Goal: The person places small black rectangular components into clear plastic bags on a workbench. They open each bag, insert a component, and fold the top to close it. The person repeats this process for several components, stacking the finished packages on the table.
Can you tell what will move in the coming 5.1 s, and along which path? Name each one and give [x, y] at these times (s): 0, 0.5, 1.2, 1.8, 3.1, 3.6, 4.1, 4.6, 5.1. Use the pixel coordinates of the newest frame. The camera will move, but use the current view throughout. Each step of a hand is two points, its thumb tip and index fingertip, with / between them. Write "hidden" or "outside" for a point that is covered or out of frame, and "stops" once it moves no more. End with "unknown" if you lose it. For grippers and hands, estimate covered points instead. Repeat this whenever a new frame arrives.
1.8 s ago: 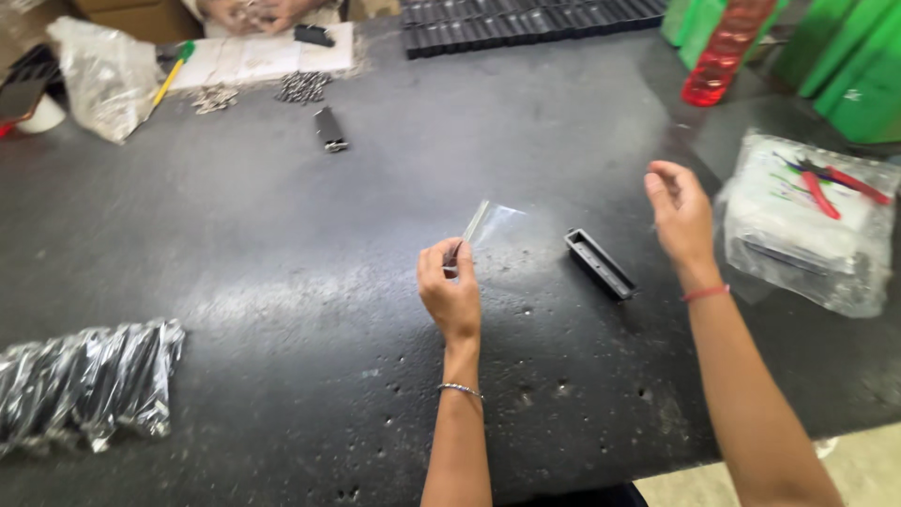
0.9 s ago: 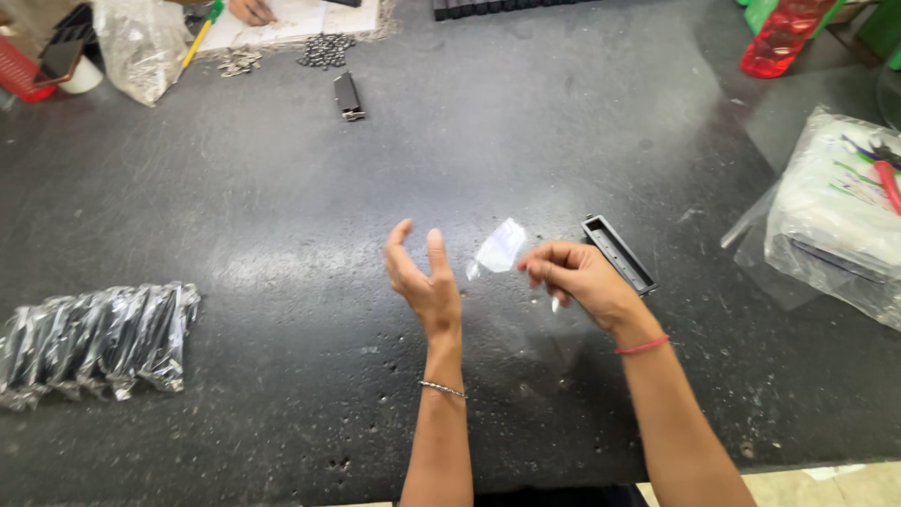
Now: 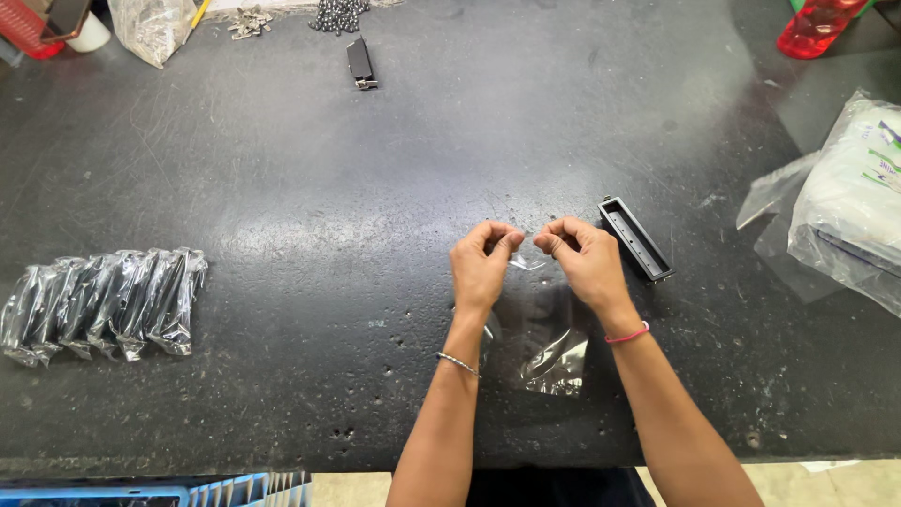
clear plastic bag: [538, 324] [543, 327] [555, 309] [512, 316] [598, 229] [535, 255] [470, 241] [457, 247] [448, 236]
left hand: [518, 232]/[517, 233] [518, 226]/[520, 228] [520, 220]/[526, 241] [487, 220]/[493, 234] [595, 306]/[588, 328] [485, 225]/[493, 226] [416, 231]/[411, 230] [516, 270]/[511, 218] [503, 237]/[504, 217]
right hand: [541, 237]/[541, 239] [547, 231]/[545, 234] [548, 220]/[547, 243] [569, 227]/[556, 247] [563, 215]/[587, 191] [500, 289]/[517, 205] [494, 293]/[508, 232] [518, 280]/[512, 233] [611, 245]/[642, 199]

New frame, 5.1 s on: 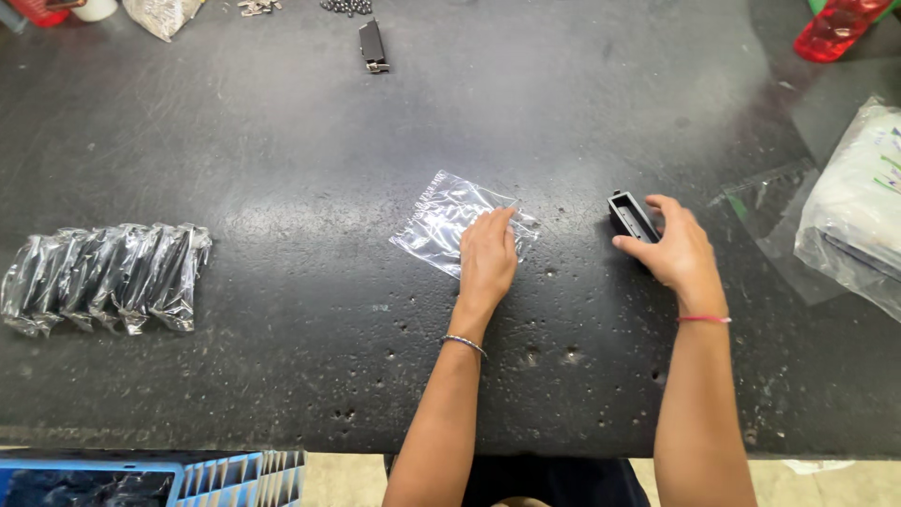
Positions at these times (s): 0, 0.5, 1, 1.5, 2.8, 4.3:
clear plastic bag: [453, 225] [458, 227] [483, 258] [490, 226] [526, 205] [528, 270]
black rectangular component: [638, 225] [571, 270] [560, 271] [541, 251] [540, 202] [515, 273]
left hand: [508, 228]/[510, 209] [521, 227]/[522, 207] [540, 234]/[535, 211] [542, 229]/[540, 213] [573, 245]/[567, 237] [505, 224]/[504, 201]
right hand: [616, 241]/[650, 197] [567, 259]/[552, 253] [560, 259]/[544, 249] [550, 262]/[528, 232] [565, 230]/[554, 202] [598, 226]/[565, 243]

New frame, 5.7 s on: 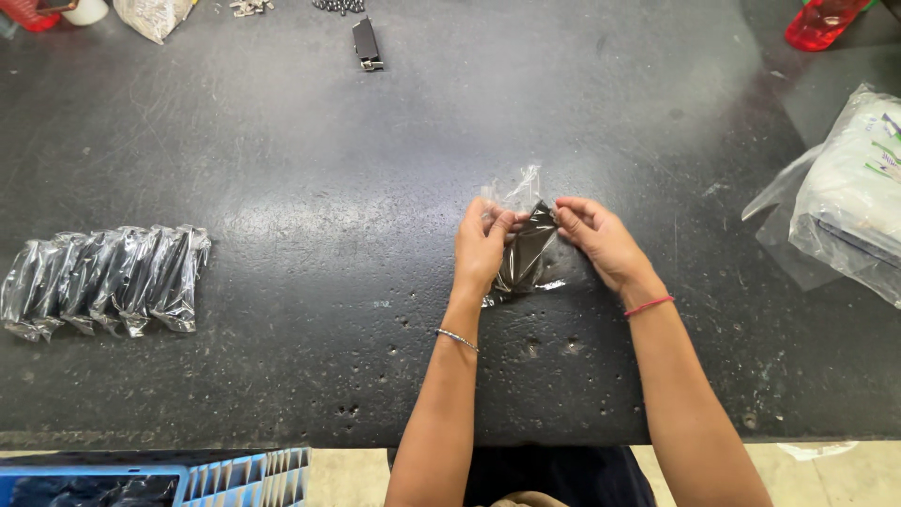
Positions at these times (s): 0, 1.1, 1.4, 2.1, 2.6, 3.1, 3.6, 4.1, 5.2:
clear plastic bag: [524, 239] [522, 261] [545, 208] [526, 266] [533, 253] [534, 251] [536, 229] [539, 230] [550, 233]
black rectangular component: [525, 249] [533, 264] [559, 225] [526, 263] [533, 253] [531, 261] [530, 235] [535, 234] [546, 237]
left hand: [511, 209]/[506, 215] [421, 183]/[426, 192] [539, 237]/[504, 205] [510, 210]/[499, 212] [533, 222]/[526, 193] [542, 228]/[529, 198] [532, 230]/[524, 208] [537, 228]/[520, 211] [542, 241]/[544, 211]
right hand: [563, 212]/[555, 204] [545, 239]/[537, 225] [581, 202]/[572, 200] [540, 235]/[531, 227] [556, 224]/[544, 214] [553, 238]/[540, 223] [554, 214]/[556, 197] [590, 197]/[582, 192] [564, 220]/[552, 208]

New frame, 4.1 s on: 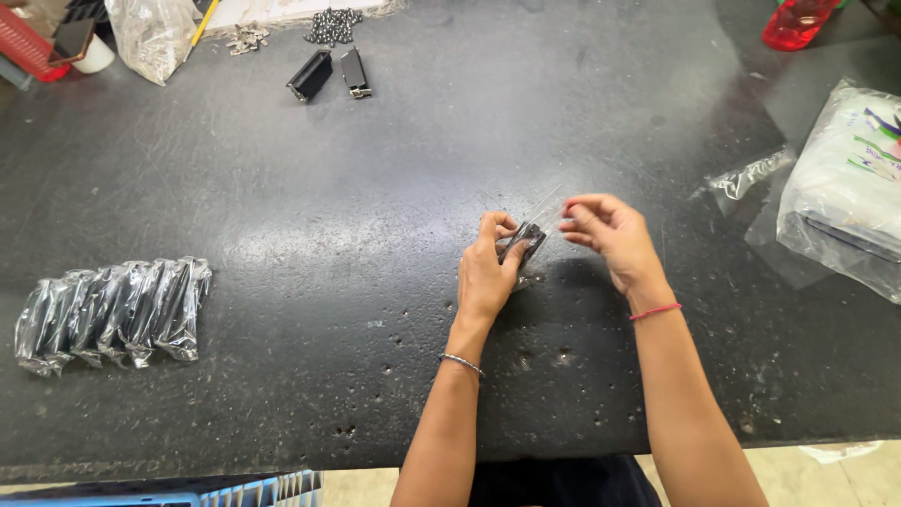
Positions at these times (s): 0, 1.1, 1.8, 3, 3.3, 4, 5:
clear plastic bag: [528, 242] [540, 245] [539, 247] [546, 257] [539, 252] [540, 250] [528, 243]
black rectangular component: [524, 246] [536, 249] [536, 251] [544, 260] [538, 255] [539, 252] [527, 246]
left hand: [526, 240]/[508, 225] [531, 253]/[530, 224] [529, 251]/[541, 224] [530, 256]/[550, 227] [530, 255]/[536, 226] [526, 256]/[534, 225] [530, 251]/[509, 211]
right hand: [576, 207]/[569, 203] [552, 231]/[540, 220] [548, 234]/[545, 225] [558, 234]/[545, 235] [552, 233]/[540, 231] [547, 231]/[551, 230] [534, 235]/[536, 224]

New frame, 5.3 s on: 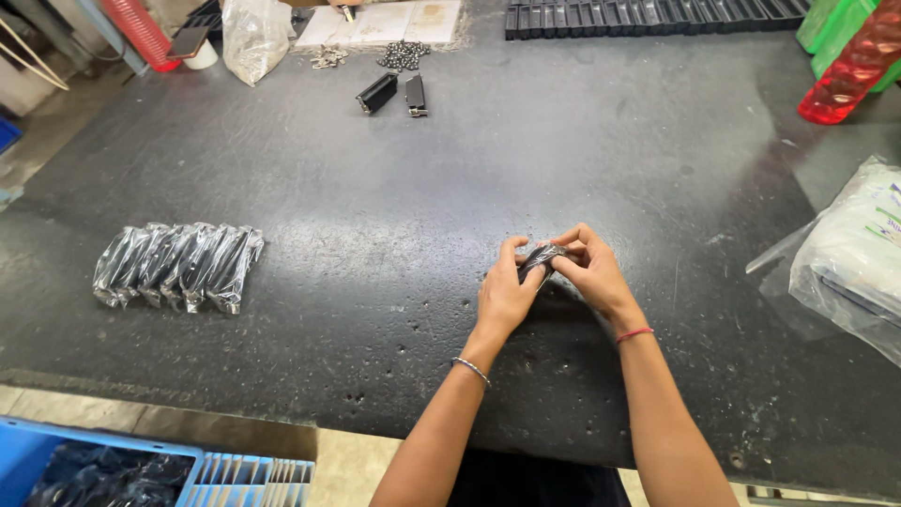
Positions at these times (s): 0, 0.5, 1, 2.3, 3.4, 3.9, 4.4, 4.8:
clear plastic bag: [542, 261] [551, 268] [320, 245] hidden [255, 267] stops
black rectangular component: [541, 263] [551, 270] [319, 248] hidden [255, 267] stops
clear plastic bag: [777, 282] hidden hidden hidden [486, 248] [522, 296] [519, 301] [513, 311]
left hand: [541, 267]/[521, 240] [553, 278]/[542, 243] [332, 242]/[323, 215] [485, 239]/[471, 214] [517, 223]/[511, 229] [538, 245]/[530, 234] [518, 244]/[511, 241] [515, 237]/[512, 238]
right hand: [554, 258]/[556, 247] [555, 250]/[560, 243] [557, 249]/[555, 235] [682, 279]/[685, 273] [542, 241]/[546, 220] [555, 239]/[552, 242] [546, 242]/[547, 239] [544, 240]/[543, 238]

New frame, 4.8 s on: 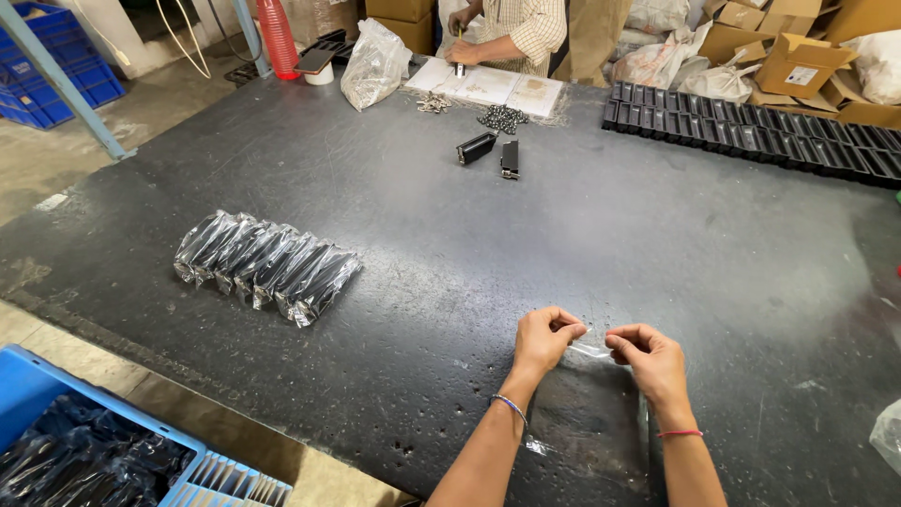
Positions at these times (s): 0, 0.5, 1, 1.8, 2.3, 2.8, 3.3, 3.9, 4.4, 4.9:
clear plastic bag: [591, 415] [592, 400] [541, 343] [559, 354] [564, 360] [565, 358] [547, 323] [599, 309] [651, 332] [533, 337]
left hand: [583, 326]/[579, 326] [582, 318]/[583, 322] [550, 304]/[546, 304] unknown
right hand: [611, 337]/[609, 334] [617, 326]/[608, 334] [562, 326]/[563, 326] [563, 311]/[559, 329] [562, 302]/[554, 325] [556, 315]/[545, 330] [599, 313]/[584, 333] [622, 337]/[601, 304] [612, 334]/[680, 300] [530, 388]/[552, 319]

